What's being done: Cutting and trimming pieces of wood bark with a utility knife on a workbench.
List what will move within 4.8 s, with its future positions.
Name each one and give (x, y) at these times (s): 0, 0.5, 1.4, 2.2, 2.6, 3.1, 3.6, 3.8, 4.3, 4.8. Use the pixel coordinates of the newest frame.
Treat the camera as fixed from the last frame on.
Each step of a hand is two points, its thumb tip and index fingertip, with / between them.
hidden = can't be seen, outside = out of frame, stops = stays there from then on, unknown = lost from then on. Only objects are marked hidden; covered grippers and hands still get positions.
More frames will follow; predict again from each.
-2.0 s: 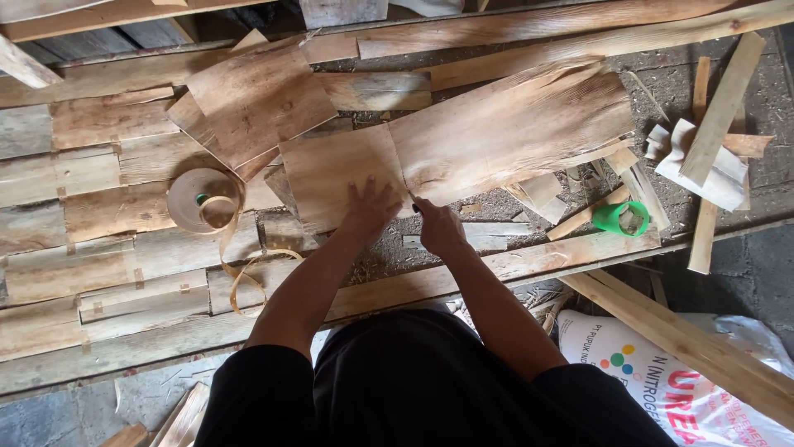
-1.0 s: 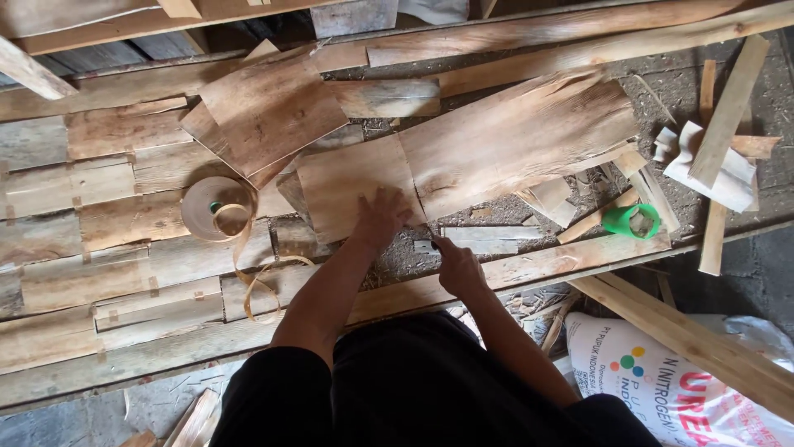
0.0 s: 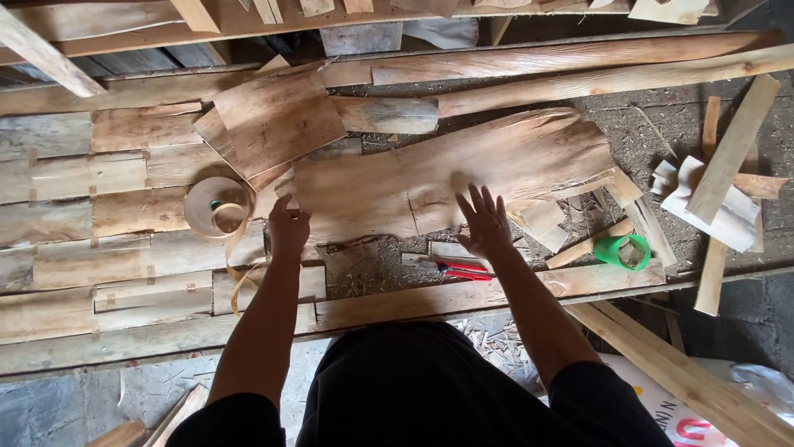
long bark sheet with ragged end: (502, 165) (512, 165) (492, 148) (505, 147) (507, 144) (495, 151) (498, 145) (497, 144) (486, 156) (467, 160)
square brown bark piece: (352, 197) (359, 201) (361, 184) (382, 151) (405, 144) (330, 167) (337, 136) (306, 118) (260, 113) (264, 116)
small grey-brown rectangular bark piece: (341, 257) (341, 257) (341, 257) (341, 257) (341, 257) (341, 257) (341, 257) (341, 257) (341, 257) (314, 212)
left hand: (307, 214)/(289, 197) (300, 204)/(299, 188) (323, 198)/(321, 191) (364, 168)/(370, 142) (391, 166)/(389, 143) (284, 205)/(284, 195) (298, 188)/(301, 177) (282, 173)/(283, 161) (237, 154)/(226, 143) (333, 232)/(297, 225)
right hand: (458, 237)/(460, 191) (471, 219)/(469, 199) (455, 122)/(448, 90) (430, 212)/(412, 171) (428, 202)/(414, 171) (495, 191)/(520, 183) (511, 185)/(508, 187) (511, 185)/(509, 184) (495, 200)/(494, 192) (476, 203)/(473, 198)

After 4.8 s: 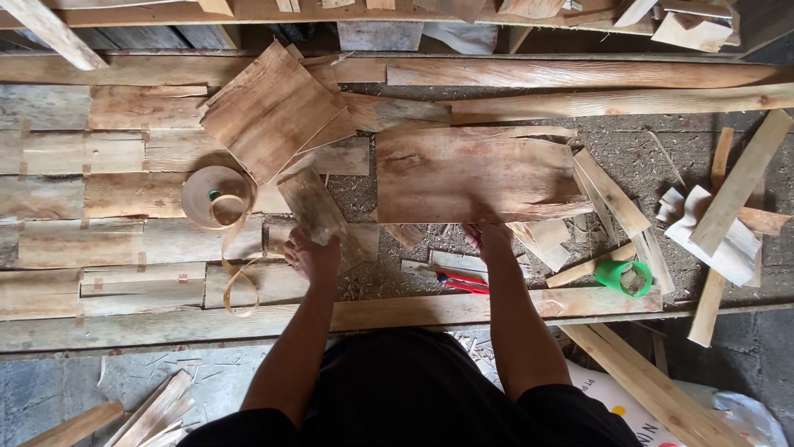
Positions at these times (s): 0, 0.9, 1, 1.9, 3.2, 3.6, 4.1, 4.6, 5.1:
long bark sheet with ragged end: (478, 174) (471, 174) (471, 174) (471, 174) (469, 169) (468, 169) (455, 170) stops
small grey-brown rectangular bark piece: (318, 215) (329, 222) (344, 224) (428, 190) (418, 191) (418, 191) (405, 190) (402, 191) (409, 191)
left hand: (336, 237)/(299, 227) (336, 242)/(331, 239) (352, 244)/(347, 239) (378, 207)/(369, 200) (374, 198)/(371, 196) (374, 197)/(370, 194) (356, 196)/(353, 192) (353, 197)/(352, 193) (383, 200)/(391, 184)
right hand: (482, 217)/(480, 212) (411, 262)/(410, 245) (405, 256)/(408, 235) (474, 197)/(480, 188) (461, 217)/(475, 186) (463, 215)/(475, 185) (449, 216)/(459, 187) stops

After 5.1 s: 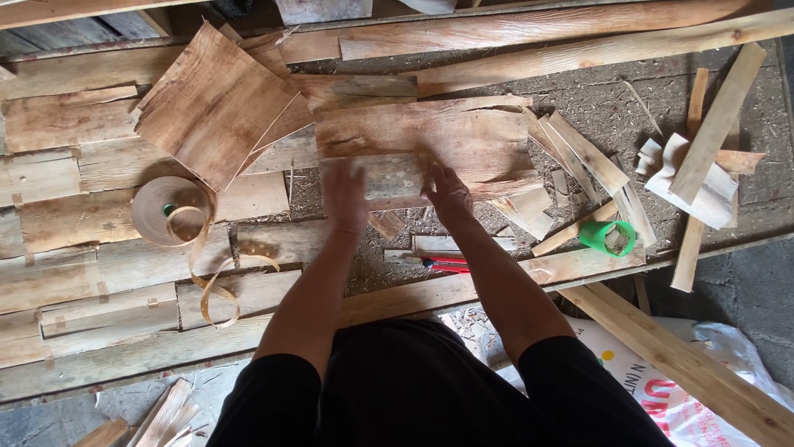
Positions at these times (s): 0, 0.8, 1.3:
red utility knife: (445, 263) (436, 266) (462, 242)
small grey-brown rectangular bark piece: (378, 178) (362, 185) (361, 187)
left hand: (352, 185)/(358, 167) (410, 202)/(416, 180) (411, 200)/(416, 182)
right hand: (422, 193)/(433, 162) (442, 273)/(448, 253) (465, 248)/(472, 243)

